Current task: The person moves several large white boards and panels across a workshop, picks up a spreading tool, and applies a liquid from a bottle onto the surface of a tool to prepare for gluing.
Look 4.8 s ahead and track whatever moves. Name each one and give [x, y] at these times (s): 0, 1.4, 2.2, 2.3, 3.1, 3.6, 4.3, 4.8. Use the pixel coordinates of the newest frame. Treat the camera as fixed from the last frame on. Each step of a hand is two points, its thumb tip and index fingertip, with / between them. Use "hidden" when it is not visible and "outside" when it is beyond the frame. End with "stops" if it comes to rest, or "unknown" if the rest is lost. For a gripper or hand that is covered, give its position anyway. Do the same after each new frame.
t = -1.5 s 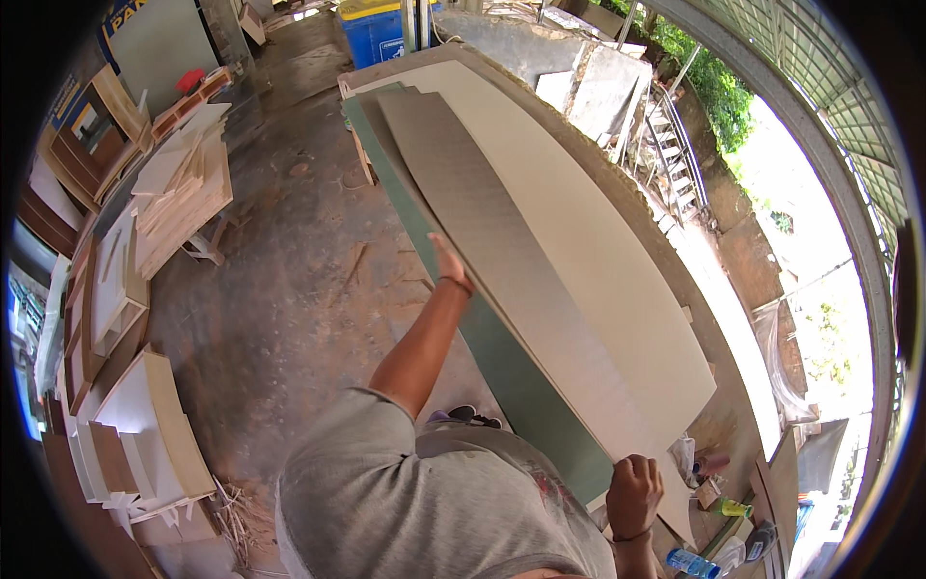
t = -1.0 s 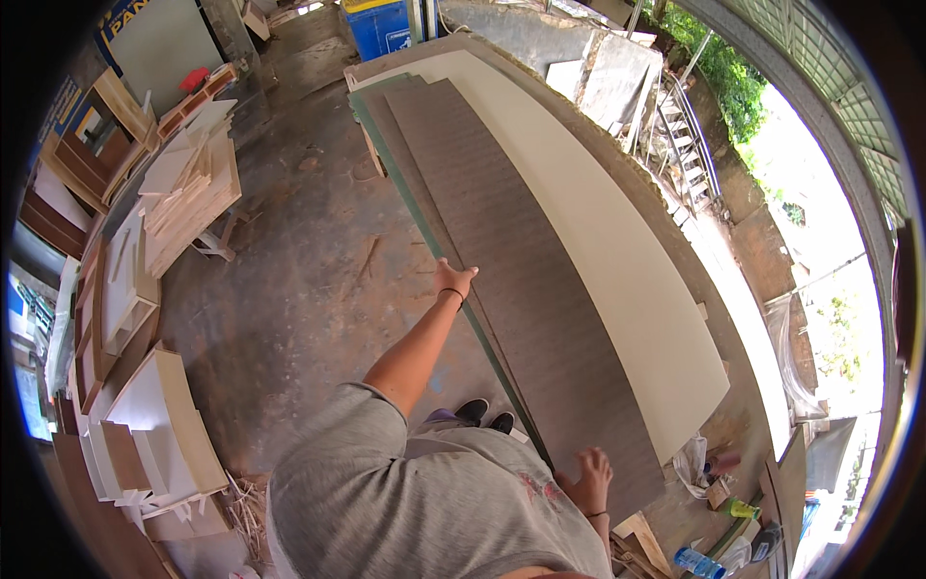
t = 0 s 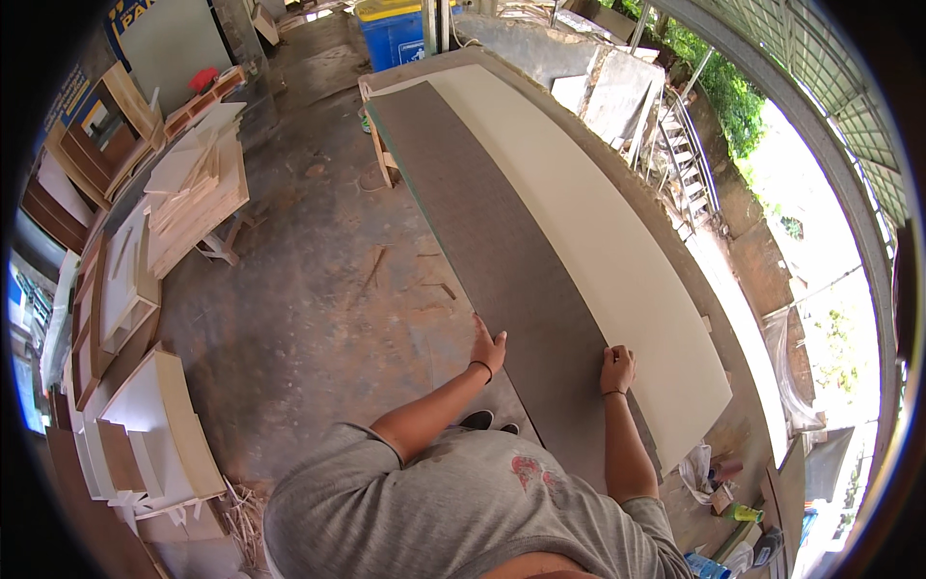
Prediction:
left hand: [504, 332]/[471, 314] [515, 375]/[504, 380] [493, 307]/[463, 297] [493, 305]/[463, 294] [464, 406]/[461, 408] [396, 521]/[433, 493] outside outside
right hand: [607, 350]/[610, 353] [589, 331]/[597, 325] [602, 361]/[617, 353] [601, 358]/[616, 349] [533, 436]/[543, 413] [444, 502]/[421, 471] outside outside

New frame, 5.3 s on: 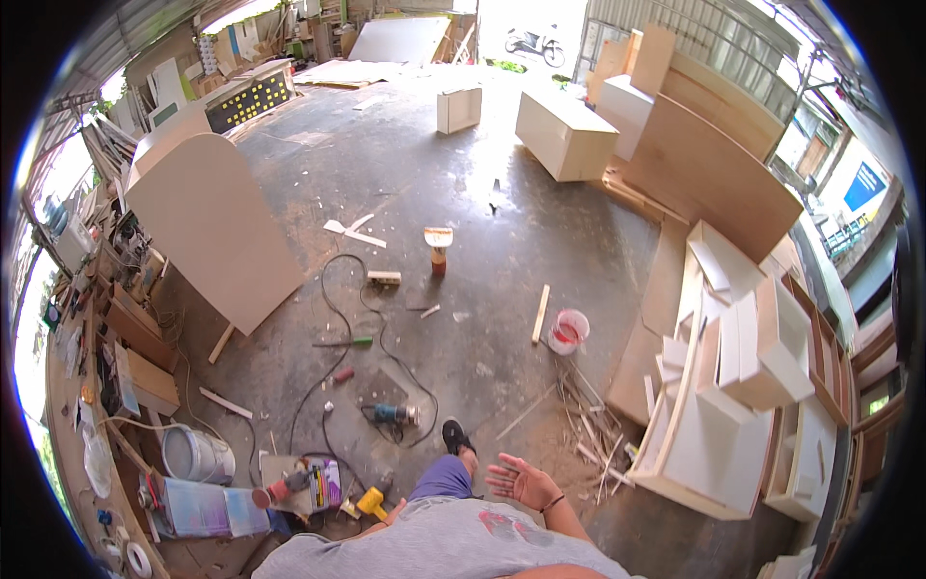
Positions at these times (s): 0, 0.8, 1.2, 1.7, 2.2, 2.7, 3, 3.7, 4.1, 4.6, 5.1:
plastic bottle of amber glue: [438, 261] [438, 261] [439, 262] [440, 265] [412, 300] [530, 389] [540, 472] outside hidden hidden hidden
white glue-stained spreader: [438, 237] [438, 237] [438, 237] [449, 249] [422, 276] [482, 350] [545, 484] outside hidden hidden hidden
left hand: [402, 493]/[391, 508] [416, 418]/[420, 441] [392, 397]/[402, 433] [441, 393]/[470, 422] [533, 365]/[551, 381] [499, 370]/[503, 417] [505, 453]/[527, 495] outside outside unknown
right hand: [511, 467]/[503, 464] [485, 333]/[492, 338] [437, 287]/[451, 287] [460, 287]/[464, 283] [426, 300]/[423, 303] [484, 377]/[472, 405] [491, 446]/[488, 476] outside unknown

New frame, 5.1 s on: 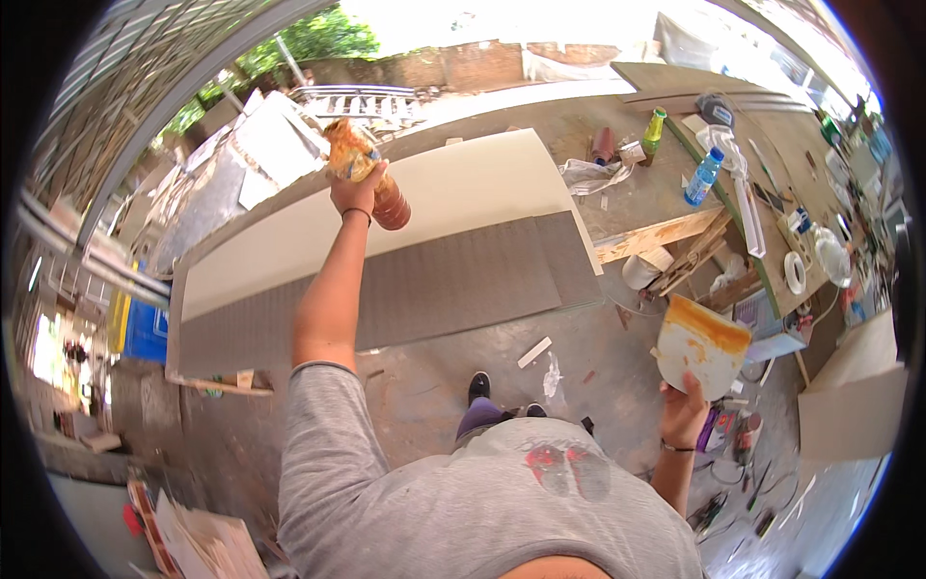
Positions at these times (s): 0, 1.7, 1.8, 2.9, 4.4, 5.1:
white glue-stained spreader: [702, 347] [678, 351] [677, 353] [698, 381] [705, 376] [687, 377]
left hand: [387, 165]/[340, 167] [674, 295]/[679, 311] [677, 298]/[681, 315] [697, 325]/[699, 335] [690, 327]/[681, 334] [670, 346]/[662, 353]
right hand: [690, 375]/[696, 353] [646, 370]/[650, 357] [648, 370]/[653, 357] [661, 397]/[666, 377] [682, 401]/[681, 389] [680, 394]/[686, 376]

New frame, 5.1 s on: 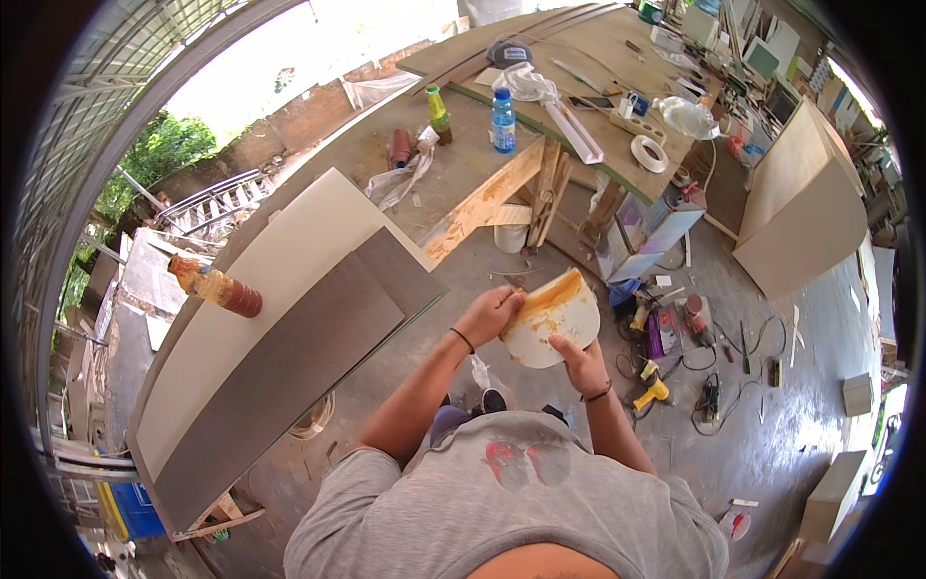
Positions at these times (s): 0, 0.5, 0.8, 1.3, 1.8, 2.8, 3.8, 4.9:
white glue-stained spreader: [551, 318] [537, 330] [534, 326] [532, 312] [514, 302] [522, 301] [429, 343] [358, 489]
left hand: [522, 298]/[521, 307] [507, 342]/[516, 331] [510, 322]/[512, 327] [501, 326]/[510, 323] [468, 296]/[488, 298] [492, 313]/[496, 310] [393, 337]/[403, 342] [337, 520]/[341, 493]
right hand: [553, 337]/[553, 317] [561, 343]/[556, 284] [549, 344]/[551, 284] [554, 328]/[543, 278] [524, 324]/[529, 261] [536, 320]/[528, 292] [444, 373]/[427, 351] [378, 488]/[327, 449]

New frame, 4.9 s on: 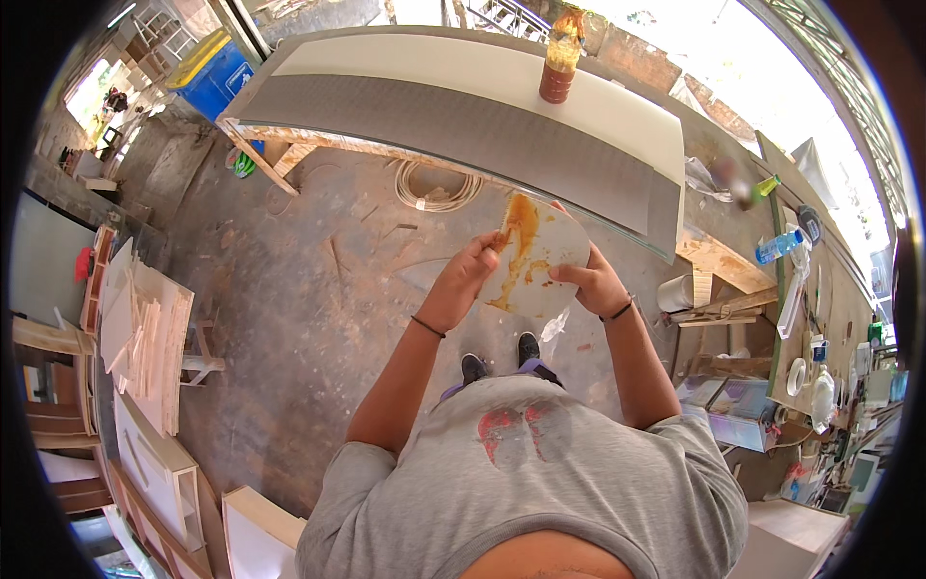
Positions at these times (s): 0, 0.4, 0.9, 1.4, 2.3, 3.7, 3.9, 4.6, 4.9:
white glue-stained spreader: [535, 258] [510, 263] [514, 268] [499, 276] [502, 279] [605, 332] [638, 342] [731, 382] [754, 412]
left hand: [492, 249]/[511, 243] [490, 248]/[484, 260] [489, 247]/[496, 243] [476, 225]/[491, 250] [479, 216]/[497, 243] [601, 274]/[599, 282] [643, 285]/[641, 297] [754, 342]/[745, 350] [778, 378]/[771, 386]
right hand: [555, 276]/[552, 212] [525, 286]/[518, 222] [533, 283]/[524, 218] [513, 299]/[504, 231] [516, 294]/[507, 230] [623, 341]/[629, 289] [650, 356]/[661, 309] [735, 394]/[755, 373] [755, 423]/[772, 411]

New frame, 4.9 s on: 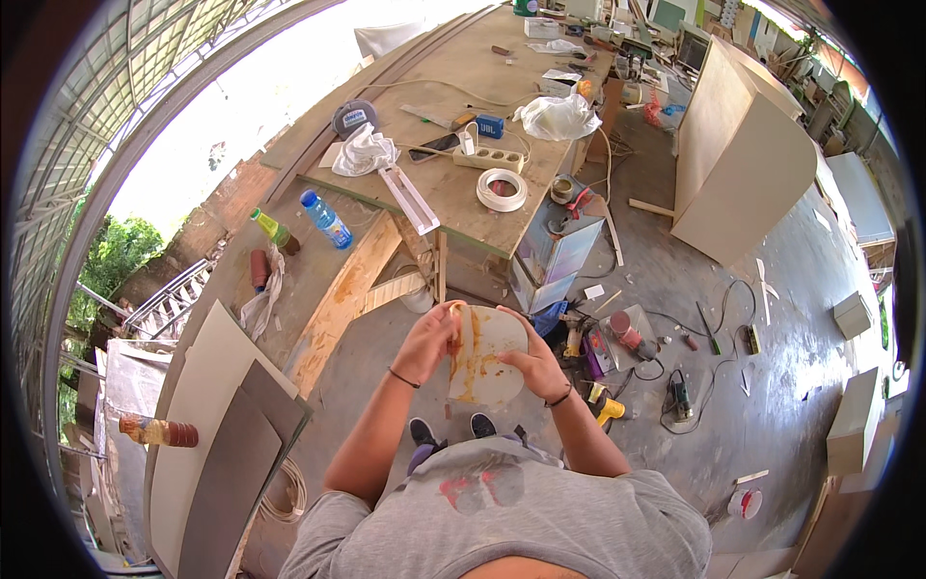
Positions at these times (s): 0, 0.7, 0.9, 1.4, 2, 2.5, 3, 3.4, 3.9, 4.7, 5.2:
white glue-stained spreader: [486, 355] [457, 344] [448, 346] [447, 347] [440, 339] [442, 339] [440, 333] [426, 344] [432, 351] [424, 348] [414, 371]
left hand: [449, 305]/[464, 307] [431, 319]/[441, 304] [426, 316]/[433, 306] [385, 310]/[423, 309] [403, 324]/[419, 335] [405, 333]/[415, 336] [398, 343]/[412, 336] [392, 342]/[405, 344] [388, 359]/[412, 357] [395, 345]/[407, 345] [388, 357]/[401, 354]
right hand: [501, 357]/[501, 309] [478, 343]/[474, 295] [462, 351]/[461, 301] [471, 342]/[465, 304] [440, 369]/[433, 345] [447, 364]/[439, 342] [452, 351]/[445, 339] [431, 369]/[423, 355] [457, 364]/[444, 345] [430, 373]/[421, 350] [423, 386]/[408, 346]

